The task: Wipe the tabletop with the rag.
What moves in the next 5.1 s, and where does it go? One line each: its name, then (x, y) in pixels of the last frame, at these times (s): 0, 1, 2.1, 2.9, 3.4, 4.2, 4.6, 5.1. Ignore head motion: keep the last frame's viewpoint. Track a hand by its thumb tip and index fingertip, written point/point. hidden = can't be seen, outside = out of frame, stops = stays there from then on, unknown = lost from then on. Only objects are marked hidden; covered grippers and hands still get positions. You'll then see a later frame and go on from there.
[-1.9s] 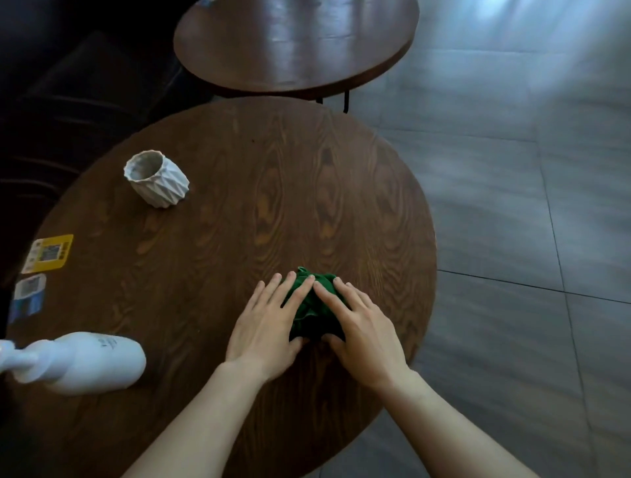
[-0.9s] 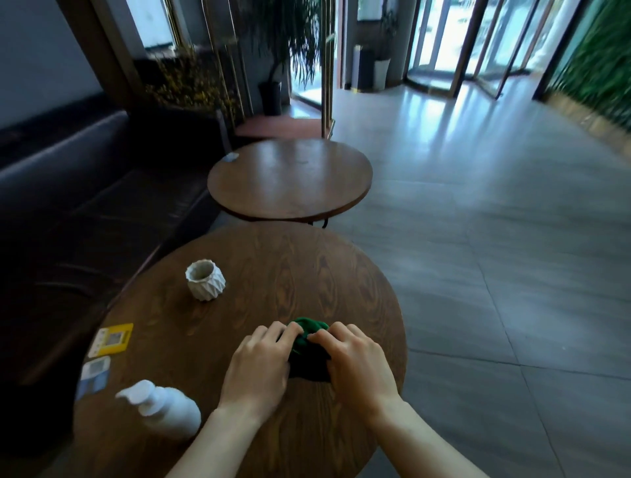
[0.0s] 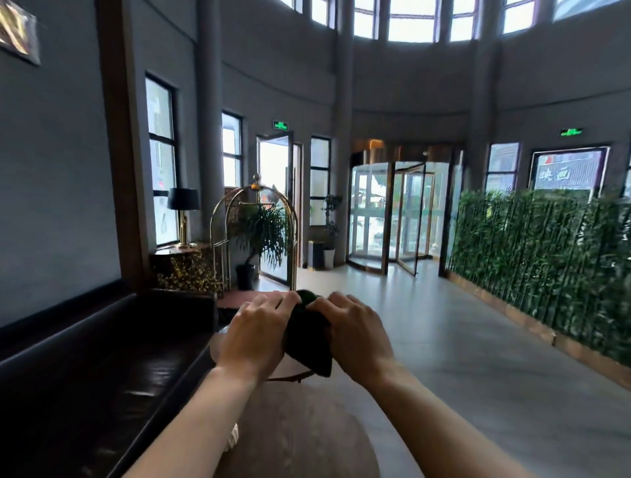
dark green rag: (309, 335) (457, 382) outside outside outside outside outside outside
left hand: (285, 322)/(297, 302) (412, 355)/(424, 327) (272, 465)/(288, 426) outside outside outside outside outside
right hand: (318, 323)/(309, 305) (463, 356)/(444, 335) (329, 459)/(311, 428) outside outside outside outside outside

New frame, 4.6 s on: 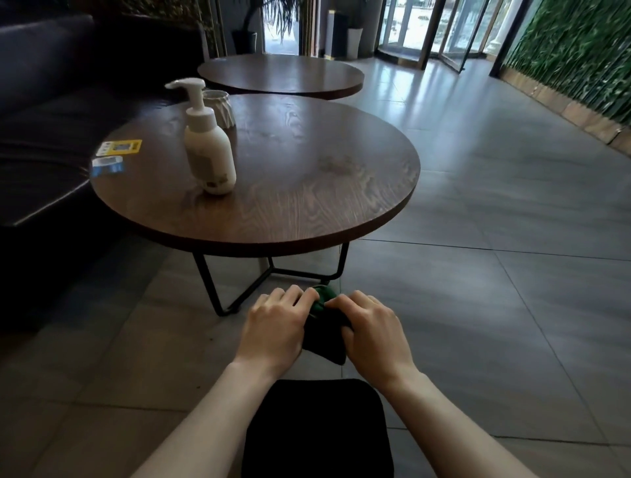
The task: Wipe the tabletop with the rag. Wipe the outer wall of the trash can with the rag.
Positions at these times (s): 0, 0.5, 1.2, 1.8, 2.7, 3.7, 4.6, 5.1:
dark green rag: (324, 326) (319, 349) (329, 377) (338, 384) (377, 395) (334, 389) (340, 413) (336, 369)
black trash can: (317, 431) (317, 431) (317, 431) (317, 431) outside (276, 450) (284, 448) (286, 445)
left hand: (301, 318)/(316, 294) (298, 346)/(310, 323) (306, 374)/(321, 348) (331, 393)/(342, 369) outside (283, 402)/(306, 357) (284, 396)/(305, 350) (286, 394)/(305, 348)
right hand: (342, 318)/(328, 300) (336, 344)/(322, 327) (343, 372)/(330, 354) (341, 390)/(331, 346) (391, 401)/(385, 373) (345, 400)/(337, 381) (314, 428)/(305, 411) (334, 382)/(330, 361)

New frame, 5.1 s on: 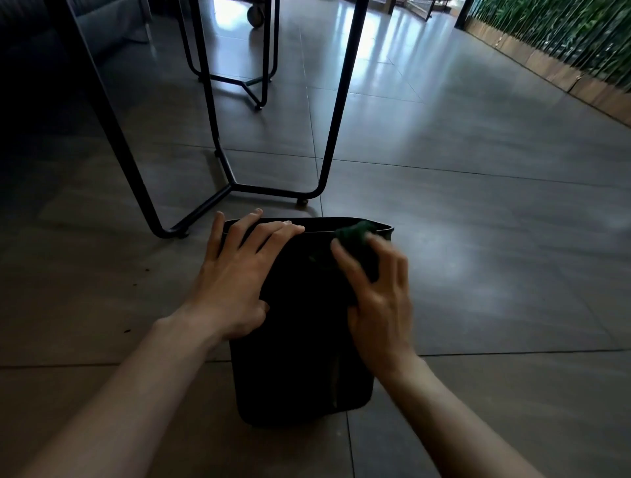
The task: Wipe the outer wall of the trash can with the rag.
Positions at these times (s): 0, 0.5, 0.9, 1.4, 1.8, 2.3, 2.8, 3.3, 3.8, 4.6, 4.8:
dark green rag: (350, 254) (355, 253) (344, 372) (343, 391) (334, 308) (333, 263) (340, 256) (335, 260) (373, 354) (405, 308) (405, 324)
black trash can: (306, 321) (306, 322) (304, 321) (307, 324) (306, 322) (307, 324) (309, 326) (307, 326) (310, 327) (272, 352) (272, 354)
left hand: (268, 301)/(300, 220) (269, 303)/(301, 222) (269, 301)/(300, 218) (268, 306)/(302, 224) (265, 303)/(300, 222) (264, 300)/(300, 223) (269, 298)/(303, 223) (268, 299)/(302, 224) (269, 305)/(305, 228) (216, 303)/(216, 255) (215, 298)/(218, 247)
right hand: (347, 276)/(340, 242) (358, 277)/(347, 240) (340, 403)/(324, 386) (335, 438)/(319, 421) (334, 337)/(315, 317) (332, 289)/(316, 265) (341, 280)/(329, 250) (337, 286)/(326, 255) (378, 365)/(367, 331) (381, 283)/(367, 259) (367, 290)/(358, 268)

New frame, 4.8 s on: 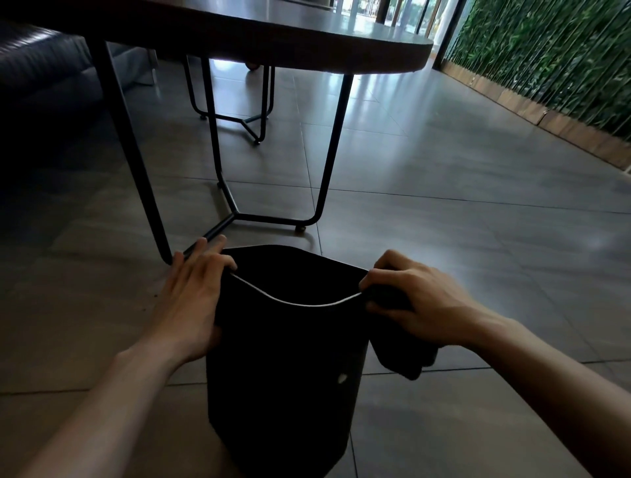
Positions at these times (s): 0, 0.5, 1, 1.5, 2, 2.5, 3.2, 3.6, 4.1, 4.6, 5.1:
dark green rag: (399, 333) (380, 316) (314, 293) (329, 324) (339, 397) (343, 417) (339, 288) (339, 383) (367, 390) (450, 315) (417, 345)
black trash can: (288, 362) (313, 358) (314, 355) (319, 353) (324, 352) (326, 353) (326, 351) (327, 350) (326, 351) (291, 360) (284, 363)
left hand: (232, 317)/(236, 271) (303, 311)/(311, 251) (293, 291)/(309, 243) (296, 291)/(309, 244) (299, 291)/(313, 246) (300, 293)/(315, 248) (304, 291)/(317, 246) (302, 293)/(316, 249) (300, 293)/(311, 250) (244, 303)/(263, 266) (231, 293)/(242, 267)
right hand: (366, 305)/(357, 286) (340, 272)/(343, 258) (295, 342)/(301, 302) (332, 357)/(313, 349) (332, 417)/(306, 414) (332, 450)/(303, 440) (346, 322)/(333, 298) (339, 408)/(317, 403) (363, 411)/(351, 402) (441, 259)/(433, 277) (364, 309)/(364, 300)

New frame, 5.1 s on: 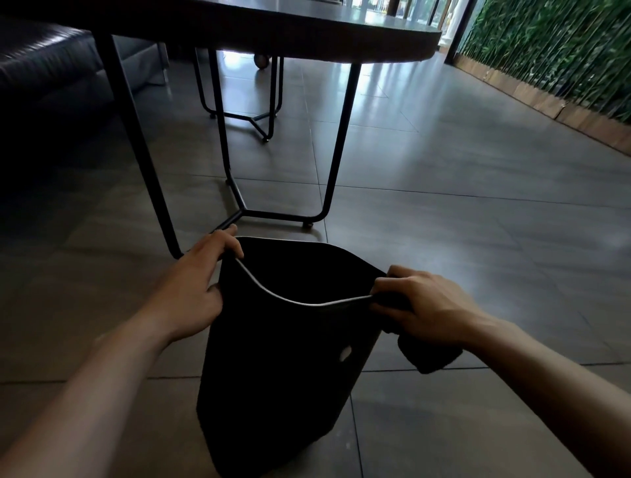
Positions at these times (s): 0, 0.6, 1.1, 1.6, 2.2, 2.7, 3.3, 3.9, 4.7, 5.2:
dark green rag: (422, 340) (413, 342) (358, 315) (374, 274) (369, 280) (354, 338) (347, 357) (382, 284) (457, 324) (424, 338)
black trash can: (286, 355) (327, 374) (329, 373) (334, 365) (333, 363) (333, 367) (332, 369) (333, 367) (307, 371) (309, 380)
left hand: (233, 285)/(244, 259) (300, 326)/(318, 264) (296, 321)/(315, 266) (296, 318)/(316, 265) (295, 313)/(316, 261) (299, 317)/(320, 262) (301, 319)/(322, 267) (301, 318)/(322, 265) (248, 332)/(268, 289) (231, 287)/(256, 257)
right hand: (368, 302)/(368, 294) (356, 285)/(362, 275) (321, 368)/(325, 326) (365, 300)/(355, 273) (358, 307)/(349, 281) (353, 329)/(345, 300) (348, 385)/(327, 377) (376, 317)/(363, 290) (429, 321)/(414, 277) (381, 302)/(379, 298)

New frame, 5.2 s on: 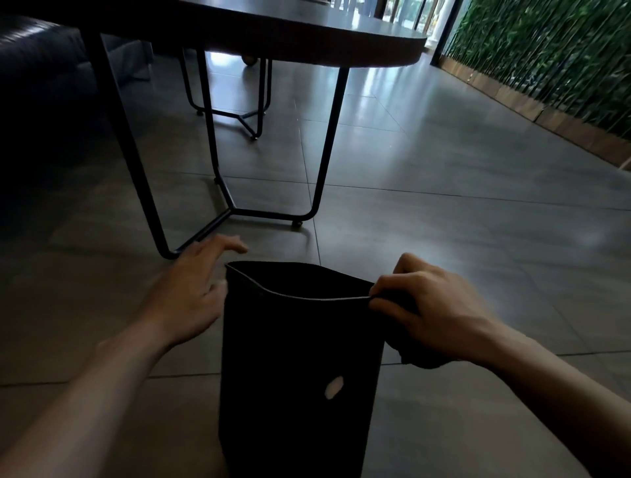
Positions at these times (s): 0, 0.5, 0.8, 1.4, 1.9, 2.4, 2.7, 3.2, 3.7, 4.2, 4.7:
dark green rag: (409, 330) (374, 290) (279, 317) (313, 284) (332, 280) (319, 317) (334, 316) (324, 306) (316, 279) (312, 297) (319, 307)
black trash can: (301, 373) (298, 370) (295, 370) (293, 372) (296, 369) (300, 366) (297, 369) (298, 367) (298, 370) (300, 358) (301, 367)
left hand: (223, 285)/(248, 255) (284, 309)/(295, 253) (276, 300)/(293, 253) (270, 282)/(291, 250) (270, 280)/(291, 245) (271, 278)/(291, 243) (274, 282)/(293, 248) (276, 282)/(298, 251) (273, 283)/(295, 251) (274, 283)/(295, 252) (276, 287)/(299, 256)
right hand: (369, 297)/(367, 294) (343, 274)/(344, 247) (273, 357)/(284, 318) (301, 322)/(301, 288) (318, 312)/(319, 269) (319, 341)/(308, 320) (321, 320)/(314, 294) (312, 308)/(323, 293) (335, 301)/(324, 275) (324, 319)/(312, 286) (334, 320)/(318, 297)

